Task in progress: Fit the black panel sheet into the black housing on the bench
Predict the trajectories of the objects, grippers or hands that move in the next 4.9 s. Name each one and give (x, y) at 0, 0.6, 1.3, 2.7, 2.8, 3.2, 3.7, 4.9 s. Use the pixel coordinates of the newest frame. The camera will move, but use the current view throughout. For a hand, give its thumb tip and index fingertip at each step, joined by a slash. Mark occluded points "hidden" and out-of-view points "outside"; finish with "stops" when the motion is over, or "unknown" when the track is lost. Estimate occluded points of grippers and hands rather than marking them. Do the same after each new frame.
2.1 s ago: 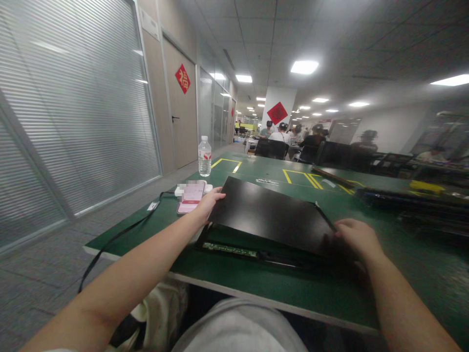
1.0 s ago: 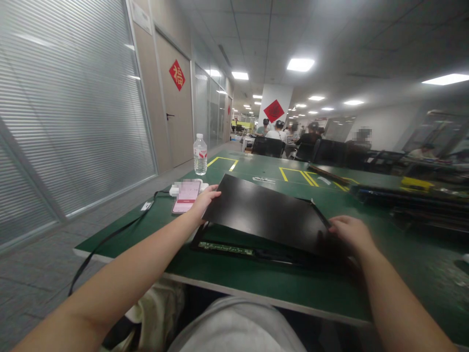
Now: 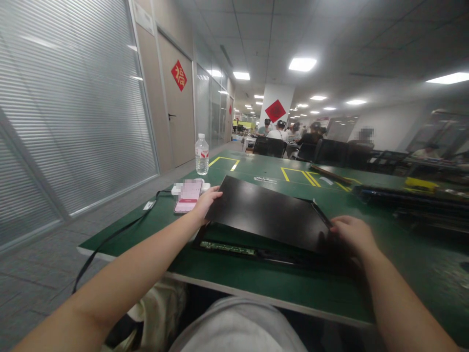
black panel sheet: (268, 214) (269, 215) (270, 220) stops
left hand: (225, 194)/(224, 186) (227, 195)/(224, 189) (226, 208)/(225, 202) (224, 212)/(224, 211) (225, 212)/(224, 211) (224, 213)/(222, 210) (228, 229)/(236, 209) (225, 237)/(240, 218)

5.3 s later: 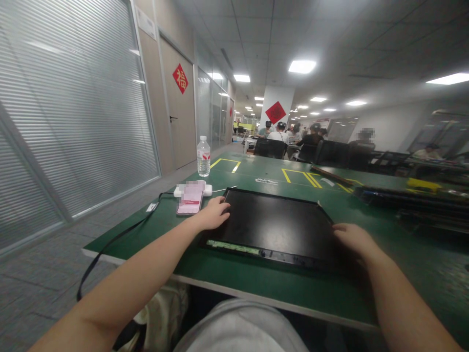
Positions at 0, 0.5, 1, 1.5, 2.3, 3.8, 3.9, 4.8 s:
black panel sheet: (275, 225) (275, 225) (275, 226) (274, 225) (276, 219) (276, 218) (276, 218) (277, 210)
left hand: (229, 214)/(230, 208) (224, 211)/(228, 205) (220, 210)/(227, 206) (219, 212)/(228, 205) (230, 201)/(225, 192) (233, 206)/(235, 194) (232, 206)/(235, 193) (233, 200)/(235, 182)

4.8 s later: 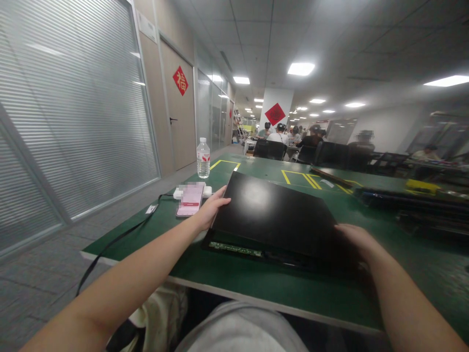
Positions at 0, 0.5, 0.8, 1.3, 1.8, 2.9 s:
black panel sheet: (277, 212) (281, 204) (288, 207) hidden hidden (363, 222)
left hand: (233, 202)/(235, 183) (223, 194)/(228, 179) (226, 192)/(232, 185) (235, 210)/(234, 197) (235, 225)/(238, 212) (234, 224)/(238, 214)
right hand: (333, 227)/(333, 227) (344, 213)/(339, 208) (353, 215)/(355, 210) unknown

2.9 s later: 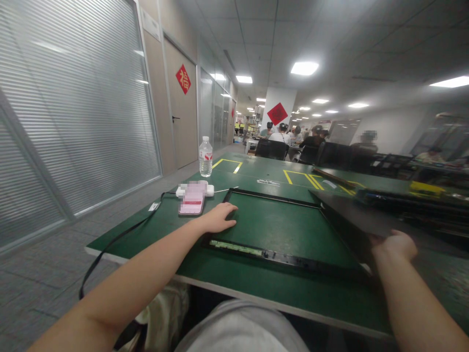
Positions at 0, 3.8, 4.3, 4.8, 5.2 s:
black panel sheet: (366, 223) hidden (306, 204) (286, 204) (272, 204)
left hand: (235, 223)/(240, 213) (234, 198)/(234, 194) (226, 189)/(233, 192) (225, 191)/(231, 181) (219, 190)/(224, 178)

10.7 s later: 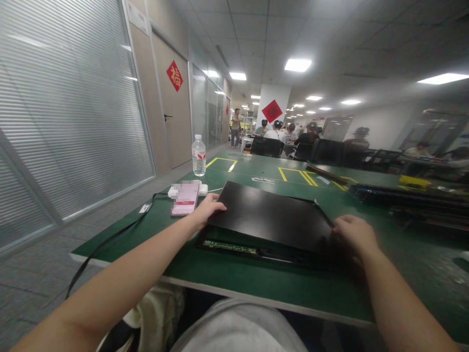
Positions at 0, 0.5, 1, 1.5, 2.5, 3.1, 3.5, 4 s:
left hand: (227, 209)/(221, 197) (227, 209)/(221, 198) (226, 204)/(223, 196) (226, 204)/(223, 195) (225, 212)/(223, 207) (222, 215)/(221, 209) (223, 216)/(221, 210) (224, 216)/(226, 205)

